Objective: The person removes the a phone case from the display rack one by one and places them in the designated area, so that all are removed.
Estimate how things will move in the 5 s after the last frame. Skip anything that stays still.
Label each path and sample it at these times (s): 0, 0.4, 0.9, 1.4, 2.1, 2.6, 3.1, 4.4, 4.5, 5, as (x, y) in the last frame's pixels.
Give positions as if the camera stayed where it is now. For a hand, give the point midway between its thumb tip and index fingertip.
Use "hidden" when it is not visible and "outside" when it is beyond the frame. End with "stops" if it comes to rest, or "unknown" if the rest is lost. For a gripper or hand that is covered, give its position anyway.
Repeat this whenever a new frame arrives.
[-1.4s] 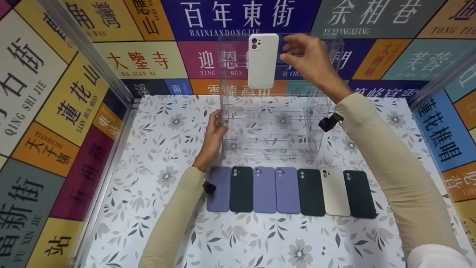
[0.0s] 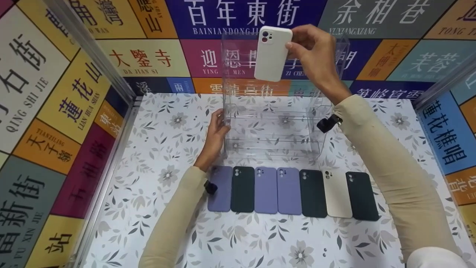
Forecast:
white phone case: (272, 54) (284, 53) (291, 83) (294, 113) (304, 138) (321, 153) (338, 161) (387, 182) (389, 184) (391, 191)
right hand: (291, 38) (305, 37) (311, 67) (311, 97) (321, 122) (338, 137) (357, 145) (400, 159) (401, 161) (402, 167)

